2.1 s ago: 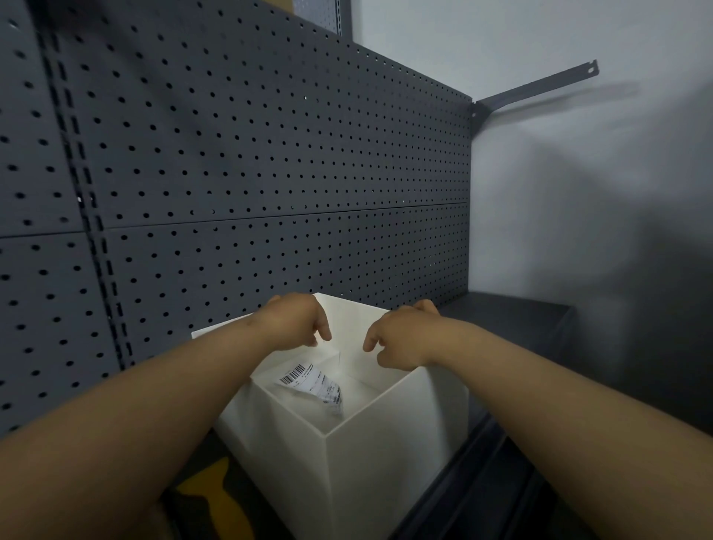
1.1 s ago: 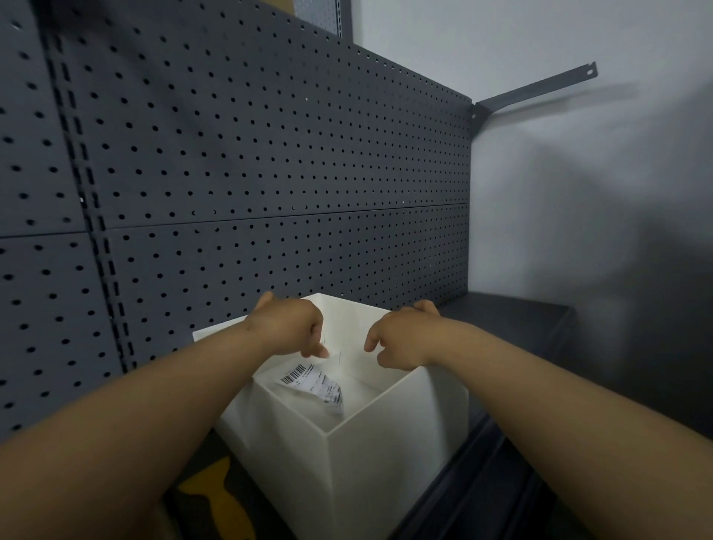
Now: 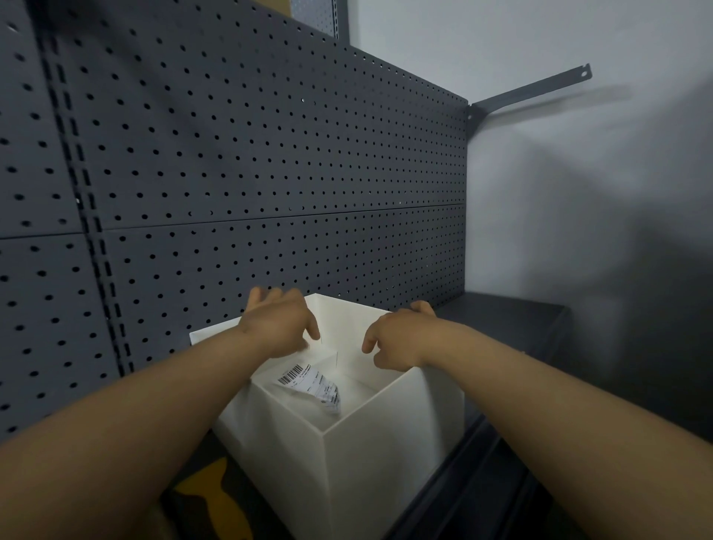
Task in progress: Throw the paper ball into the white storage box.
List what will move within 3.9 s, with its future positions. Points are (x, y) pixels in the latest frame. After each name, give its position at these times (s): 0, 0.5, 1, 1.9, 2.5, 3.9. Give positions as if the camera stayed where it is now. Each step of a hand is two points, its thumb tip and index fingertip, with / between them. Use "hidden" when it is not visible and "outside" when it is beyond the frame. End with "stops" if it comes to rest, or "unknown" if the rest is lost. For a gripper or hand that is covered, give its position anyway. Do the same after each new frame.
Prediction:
left hand: (312, 341)/(316, 335) (333, 322)/(307, 348) (340, 310)/(310, 350) (331, 332)/(289, 350) (328, 335)/(284, 351) (325, 336)/(287, 350)
right hand: (388, 347)/(372, 343) (369, 346)/(326, 329) (377, 354)/(323, 335) (362, 371)/(356, 365) (348, 359)/(360, 370) (370, 360)/(370, 366)

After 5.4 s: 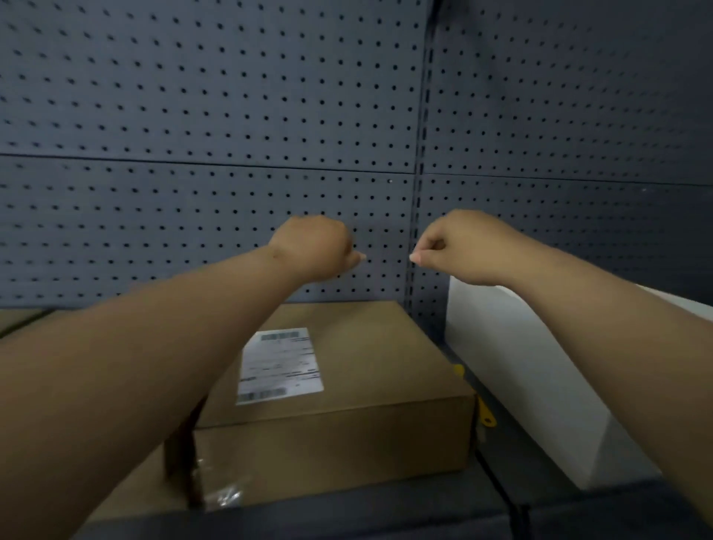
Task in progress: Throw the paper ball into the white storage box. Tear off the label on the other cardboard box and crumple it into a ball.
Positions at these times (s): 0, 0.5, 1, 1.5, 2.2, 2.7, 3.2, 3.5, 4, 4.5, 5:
white shipping label: hidden (26, 377) (26, 377) (26, 377) (26, 377) (26, 377) (26, 377) (26, 377) (24, 378) (13, 378) outside
left hand: (361, 248)/(333, 258) (101, 311)/(75, 322) outside outside outside outside outside outside outside outside outside
right hand: (408, 251)/(413, 262) (216, 315)/(245, 320) (80, 355)/(100, 361) (73, 338)/(92, 351) (80, 326)/(98, 334) (92, 318)/(106, 336) (123, 334)/(127, 334) (110, 334)/(116, 345) (66, 328)/(69, 341) (80, 322)/(68, 322) outside

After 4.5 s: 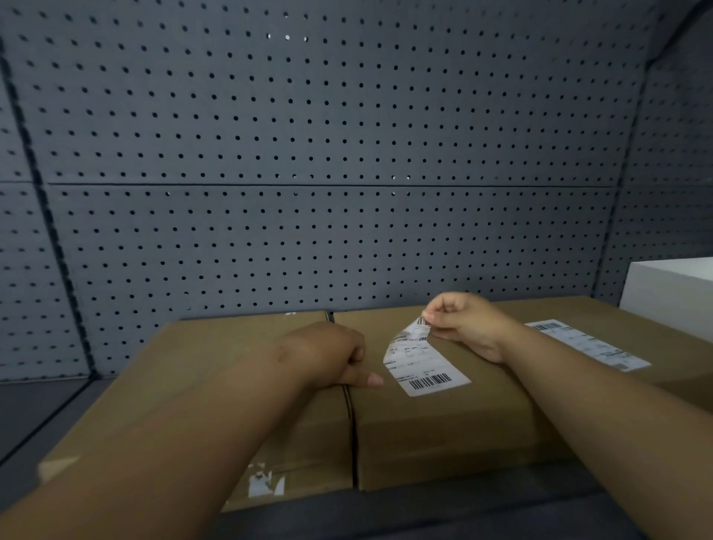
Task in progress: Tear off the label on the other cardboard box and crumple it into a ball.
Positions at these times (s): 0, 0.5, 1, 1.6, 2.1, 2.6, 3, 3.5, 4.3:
white shipping label: (421, 362) (419, 365) (421, 367) (456, 287) (383, 296) (394, 267) (355, 294) (356, 320) (358, 320)
left hand: (380, 377)/(355, 359) (381, 376)/(352, 363) (380, 377)/(356, 358) (378, 378)/(355, 359) (378, 263)/(363, 257) (387, 233)/(383, 279) (363, 289)/(350, 272) (359, 311)/(358, 289) (357, 309)/(359, 303)
right hand: (418, 319)/(420, 319) (378, 333)/(356, 302) (396, 314)/(379, 315) (467, 243)/(464, 242) (405, 232)/(403, 247) (443, 224)/(435, 216) (394, 356)/(397, 353) (395, 354)/(396, 359) (436, 328)/(444, 336)

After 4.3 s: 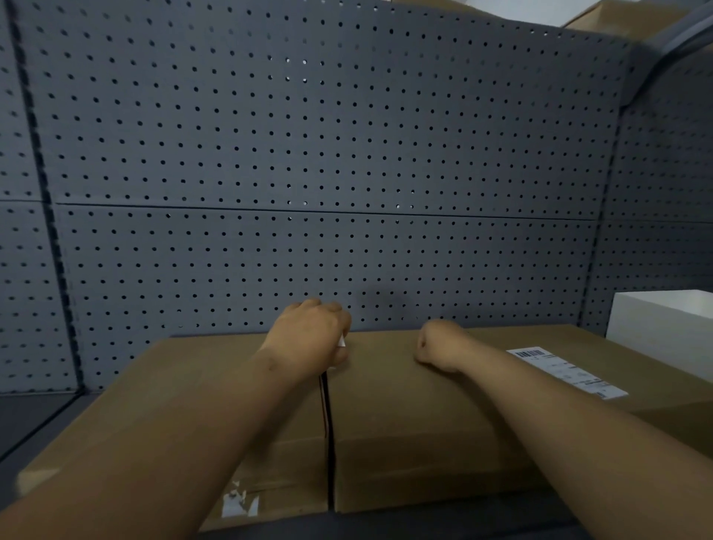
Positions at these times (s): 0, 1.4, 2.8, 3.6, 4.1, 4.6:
white shipping label: (341, 342) (336, 338) (339, 350) (414, 343) (630, 324) outside
left hand: (342, 331)/(345, 325) (342, 338)/(338, 314) (355, 351)/(343, 326) (430, 351)/(418, 331) (634, 327)/(622, 304) outside
right hand: (420, 352)/(427, 360) (351, 378)/(344, 382) (404, 396)/(402, 405) (500, 348)/(500, 357) outside outside

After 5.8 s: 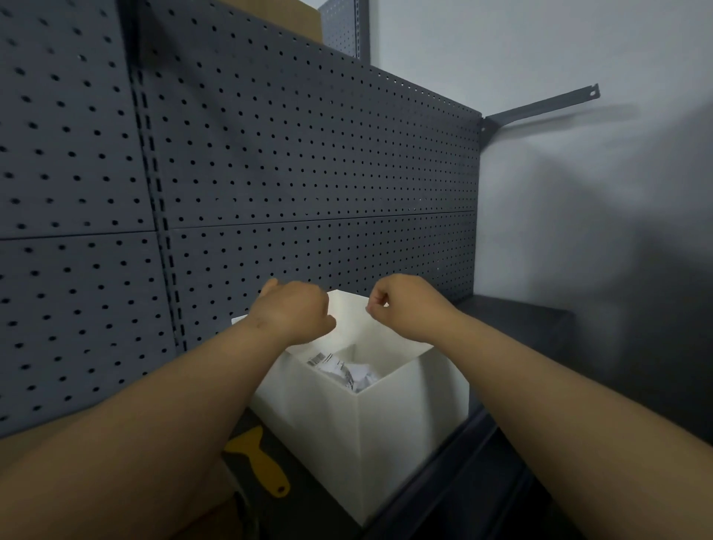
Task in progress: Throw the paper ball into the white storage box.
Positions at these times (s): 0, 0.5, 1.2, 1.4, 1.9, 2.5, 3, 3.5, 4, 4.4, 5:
white shipping label: outside outside outside outside outside outside outside outside outside outside (12, 466)
left hand: (326, 307)/(313, 318) (120, 355)/(84, 385) outside outside outside outside outside outside outside outside outside
right hand: (372, 300)/(375, 309) (199, 339)/(217, 341) outside/(23, 480) outside/(30, 476) outside outside outside outside outside outside outside/(32, 411)

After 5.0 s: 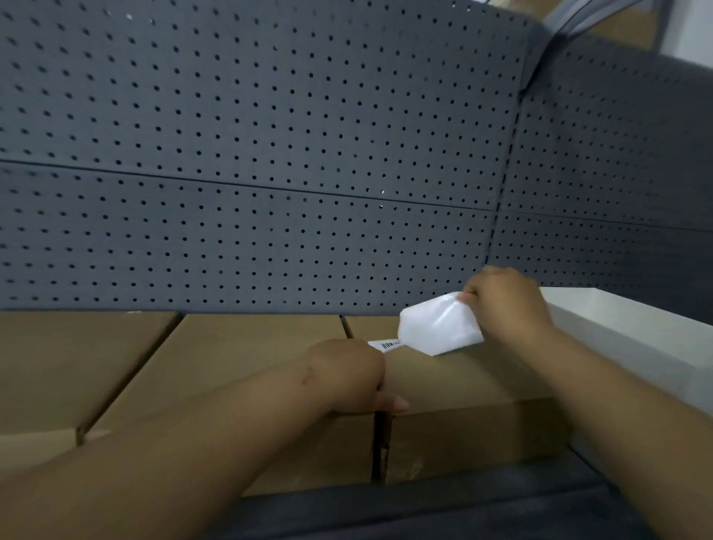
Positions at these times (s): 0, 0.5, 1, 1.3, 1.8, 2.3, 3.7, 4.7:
white shipping label: (439, 325) (484, 268) (389, 294) (387, 303) (336, 290) (343, 306) (351, 361) (394, 308)
small torn label scrap: (384, 345) (384, 345) (384, 345) (384, 345) (384, 345) (374, 338) (405, 311) (412, 292)
left hand: (404, 396)/(360, 391) (404, 396)/(358, 390) (389, 308)/(376, 247) (369, 290)/(381, 283) (356, 295)/(324, 279) (351, 311)/(356, 292) (366, 358)/(364, 360) (410, 294)/(407, 304)
right hand: (463, 288)/(466, 299) (513, 254)/(507, 269) (408, 289)/(413, 291) (392, 295)/(398, 281) (377, 343)/(376, 340) (376, 338)/(387, 348) (393, 310)/(394, 319) (396, 292)/(409, 295)

